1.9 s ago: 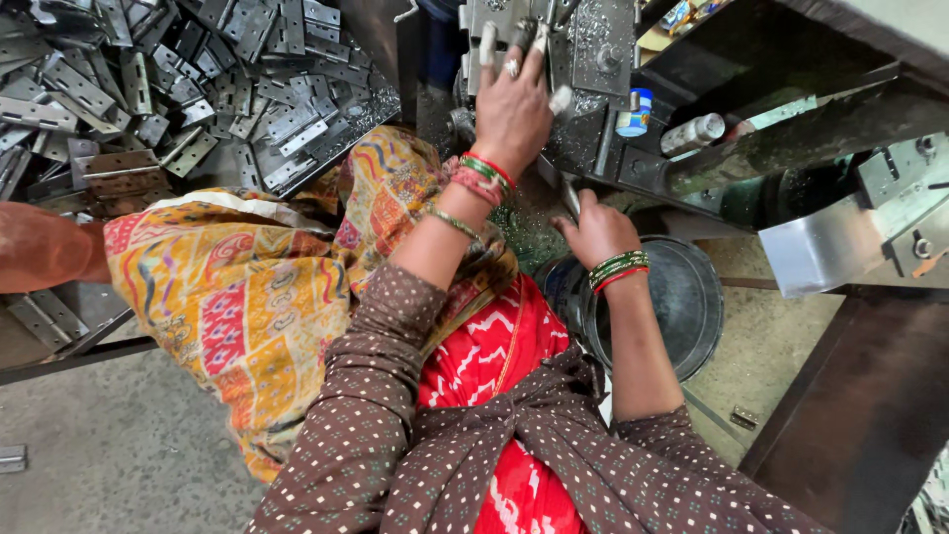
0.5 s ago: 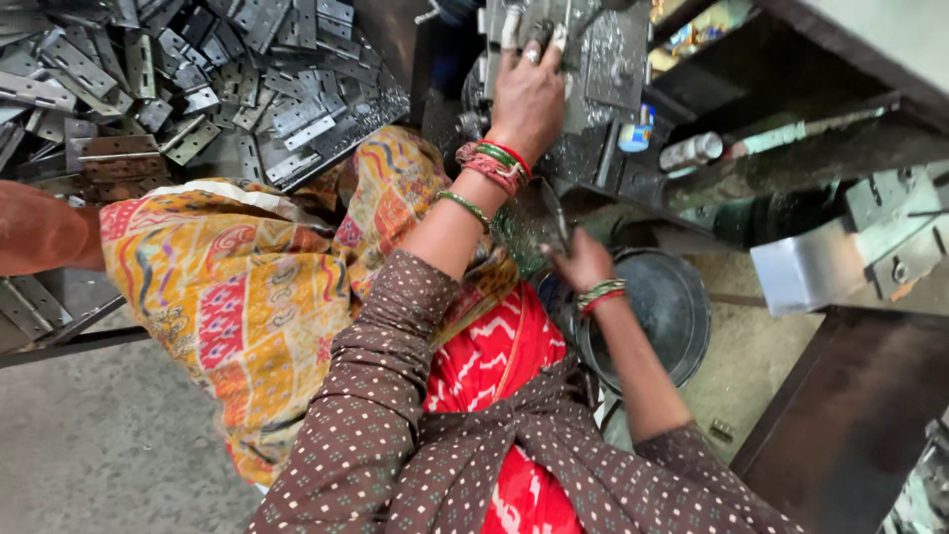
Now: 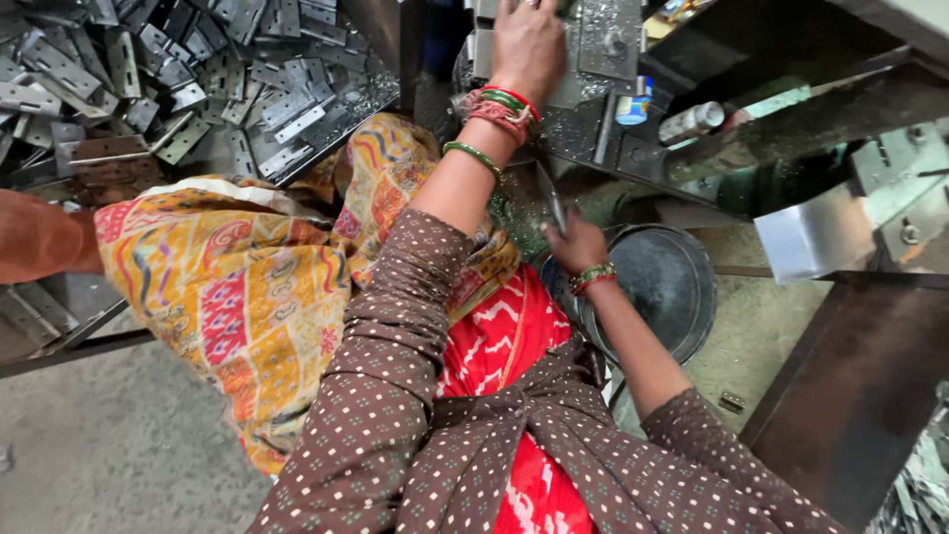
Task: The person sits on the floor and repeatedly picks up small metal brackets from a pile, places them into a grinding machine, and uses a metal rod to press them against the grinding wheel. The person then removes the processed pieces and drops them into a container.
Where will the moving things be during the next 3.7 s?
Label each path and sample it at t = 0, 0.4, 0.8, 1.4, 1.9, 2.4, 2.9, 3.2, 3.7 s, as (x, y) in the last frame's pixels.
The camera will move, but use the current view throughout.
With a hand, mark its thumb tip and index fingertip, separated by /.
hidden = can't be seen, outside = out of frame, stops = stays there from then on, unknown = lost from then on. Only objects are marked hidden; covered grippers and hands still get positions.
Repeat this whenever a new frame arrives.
steel hinge: (526, 8) (527, 8) (529, 7) (539, 35) (510, 21) (527, 21) (533, 8) (528, 21) (522, 21)
left hand: (549, 40)/(550, 38) (547, 40)/(548, 42) (543, 60)/(540, 56) (555, 75)/(556, 60) (548, 68)/(536, 41) (553, 109)/(546, 85) (553, 82)/(548, 71) stops
right hand: (543, 228)/(567, 220) (545, 232)/(566, 225) (554, 217)/(579, 204) (581, 189)/(601, 173) (577, 193)/(593, 179) (577, 195)/(590, 182) (561, 205)/(582, 190) (555, 216)/(582, 204) (537, 236)/(561, 225)

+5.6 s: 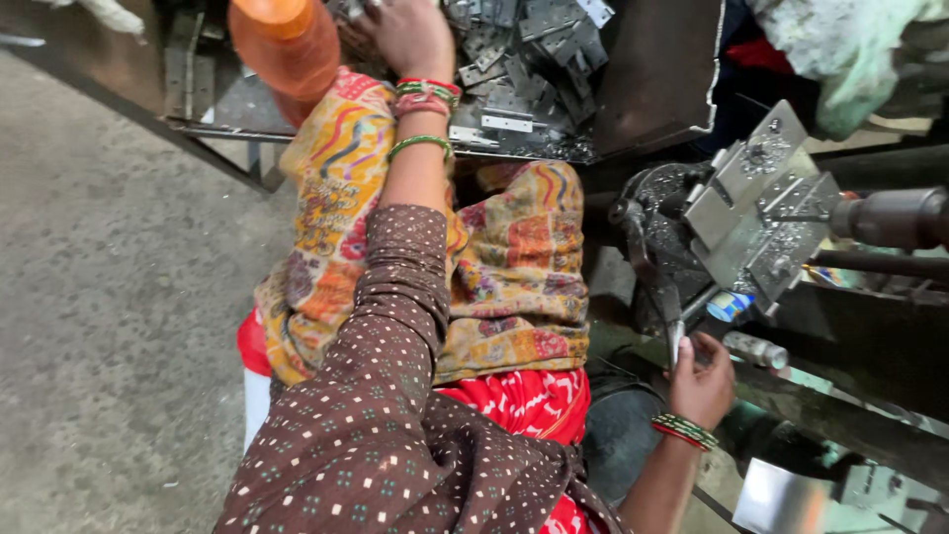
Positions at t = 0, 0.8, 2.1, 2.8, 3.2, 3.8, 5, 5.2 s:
metal drill press lever: (655, 282) (682, 278) (691, 311) (667, 303) (639, 307) (648, 309) (690, 311) (686, 322)
steel hinge: hidden (641, 89) (763, 187) (771, 191) (768, 186) (779, 180) (770, 238) (767, 229)
left hand: outside (633, 106)/(635, 72) (738, 243)/(738, 231) (749, 241)/(747, 231) (747, 241)/(739, 234) (772, 222)/(765, 216) (755, 282)/(758, 222) (744, 289)/(744, 255)
right hand: (687, 341)/(703, 338) (694, 338)/(708, 335) (688, 341)/(703, 338) (640, 344)/(665, 346) (613, 338)/(638, 341) (624, 338)/(639, 344) (684, 342)/(711, 336) (681, 344)/(706, 338)

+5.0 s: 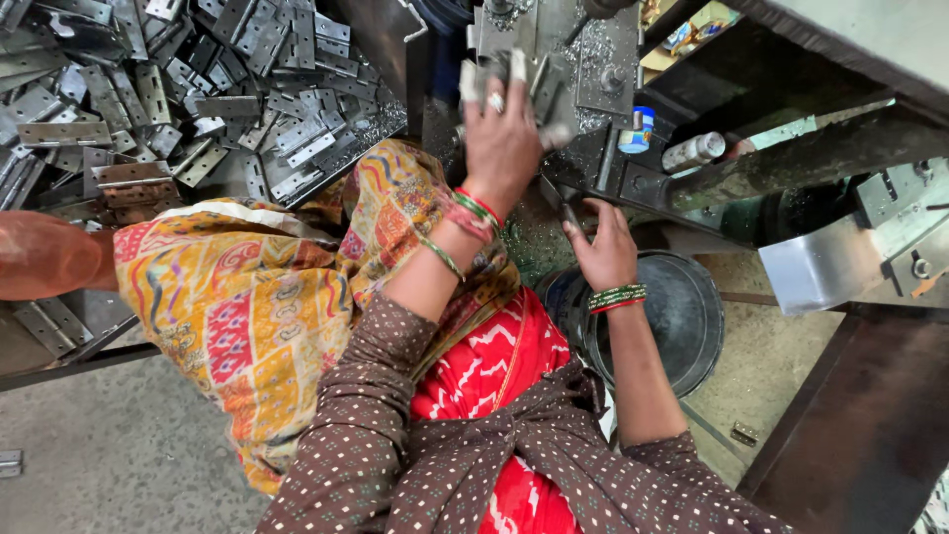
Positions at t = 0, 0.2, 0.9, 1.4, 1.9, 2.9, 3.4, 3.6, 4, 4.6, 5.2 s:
metal drill press lever: (553, 193) (560, 203) (542, 209) (544, 209) (554, 200) (499, 197) (508, 193) (507, 190) (516, 188) (531, 184) (538, 194)
steel hinge: (540, 86) (544, 76) (528, 37) (529, 31) hidden hidden hidden hidden hidden hidden hidden
steel hinge: hidden hidden hidden hidden hidden hidden hidden hidden hidden (445, 71) (488, 107)
left hand: (563, 132)/(519, 81) (570, 141)/(549, 112) (548, 99)/(544, 89) (556, 79)/(549, 76) (555, 78)/(550, 72) unknown
right hand: (567, 222)/(589, 198) (569, 224)/(589, 202) (538, 249)/(558, 237) (541, 246)/(561, 236) (553, 247)/(580, 236) (530, 250)/(554, 238) (533, 244)/(558, 228) (533, 244)/(559, 229) (538, 243)/(564, 227) (544, 237)/(573, 220) (538, 242)/(573, 225)

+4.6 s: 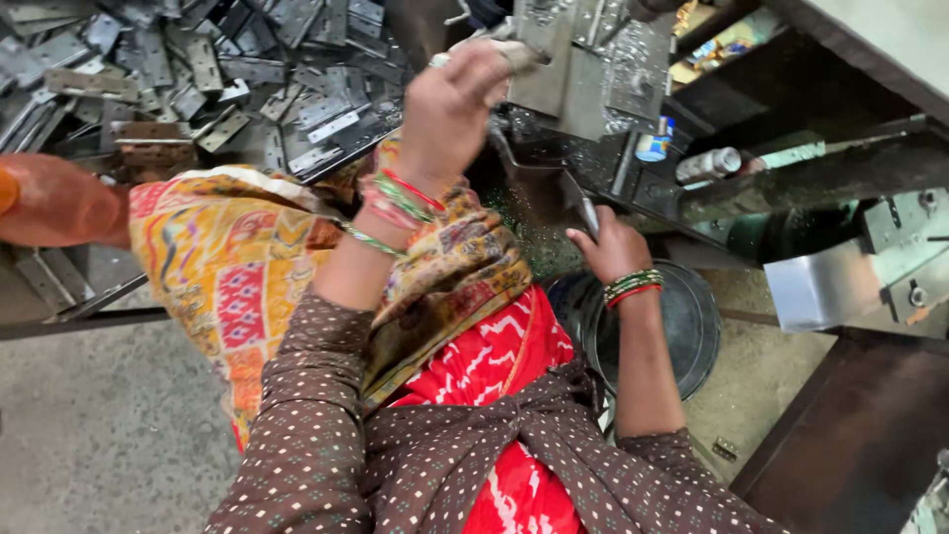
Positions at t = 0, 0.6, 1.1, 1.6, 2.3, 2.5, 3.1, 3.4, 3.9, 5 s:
metal drill press lever: (564, 178) (570, 188) (573, 195) (558, 211) (558, 208) (574, 194) (575, 189) (586, 196) (575, 194) (562, 208)
steel hinge: (512, 50) (539, 94) (563, 47) (563, 36) (567, 32) (572, 29) (572, 36) (578, 107) (571, 77) (561, 49)
left hand: (493, 94)/(511, 62) (562, 148)/(532, 87) (570, 112)/(571, 81) (573, 103)/(571, 84) (575, 98)/(571, 92) (581, 92)/(578, 92) (575, 100)/(571, 100) (584, 153)/(585, 137) (583, 105)/(582, 76) (579, 98)/(576, 80)
right hand: (572, 231)/(600, 218) (566, 235)/(601, 222) (566, 236)/(600, 221) (550, 253)/(572, 246) (549, 251)/(569, 241) (566, 242)/(592, 236) (576, 242)/(603, 228) (575, 236)/(605, 222) (573, 236)/(602, 223) (556, 249)/(577, 250)

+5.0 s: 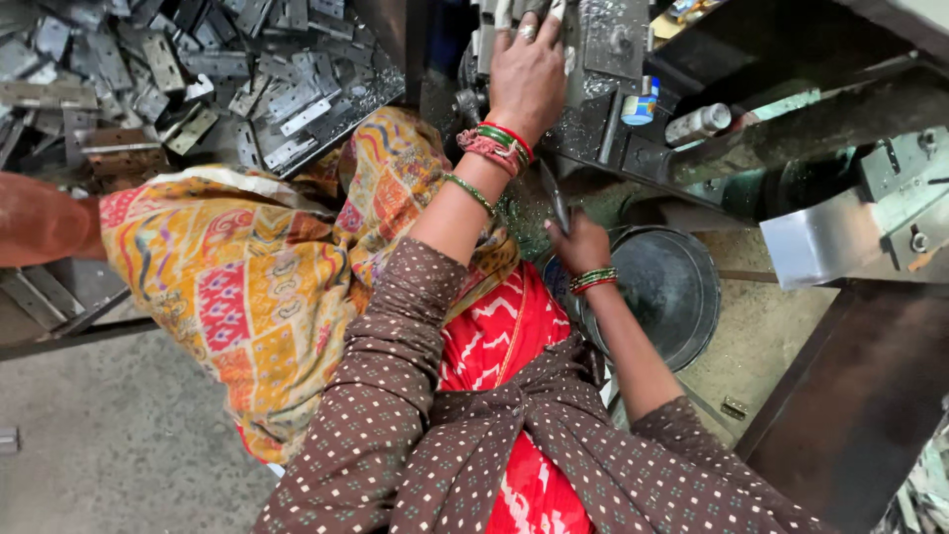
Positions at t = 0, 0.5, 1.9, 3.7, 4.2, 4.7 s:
metal drill press lever: (547, 181) (543, 189) (545, 180) (523, 155) (532, 143) (557, 161)
steel hinge: hidden hidden hidden hidden (282, 20) (535, 40)
right hand: (543, 225)/(566, 224) (544, 223)/(565, 218) (541, 228)/(561, 222) (549, 207)/(575, 199) (560, 201)/(588, 187) (558, 206)/(588, 197)

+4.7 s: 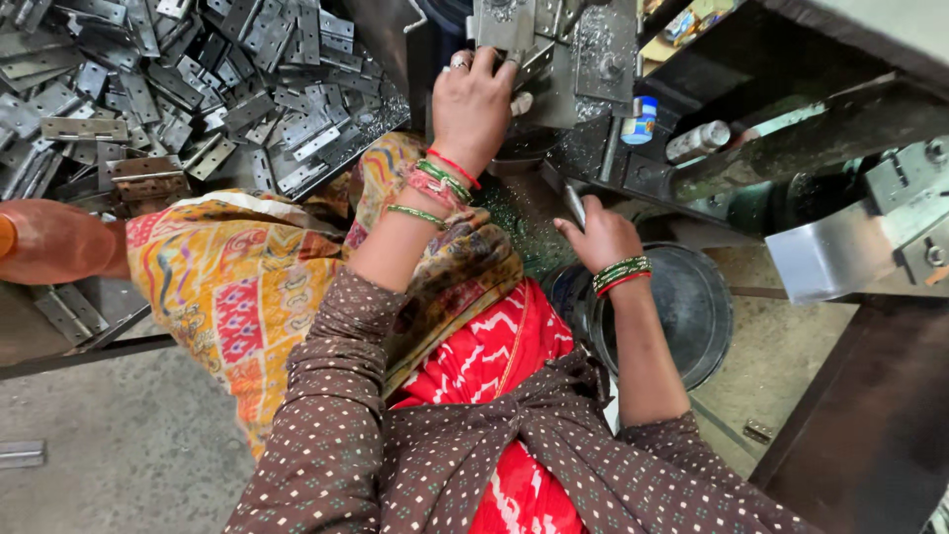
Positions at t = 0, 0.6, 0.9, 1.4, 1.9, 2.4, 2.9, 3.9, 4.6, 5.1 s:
metal drill press lever: (556, 178) (557, 177) (561, 187) (544, 203) (552, 185) (554, 185) (544, 199) (559, 185) stops
steel hinge: (528, 67) (530, 79) (534, 57) (529, 22) (526, 17) (529, 21) (524, 27) (540, 75) (548, 93) (529, 64)
left hand: (506, 88)/(512, 57) (546, 119)/(511, 79) (557, 133)/(547, 114) (546, 93)/(542, 88) (550, 70)/(546, 71) (551, 75)/(548, 75) (547, 66)/(545, 67) (545, 132)/(537, 125) (552, 89)/(543, 68) (552, 109)/(552, 78)
right hand: (558, 221)/(588, 211) (556, 221)/(588, 211) (558, 225)/(588, 208) (545, 240)/(566, 230) (553, 233)/(580, 227) (553, 237)/(582, 229) (545, 240)/(570, 235) (576, 197)/(595, 183) (583, 194)/(598, 182) (582, 198)/(593, 189)

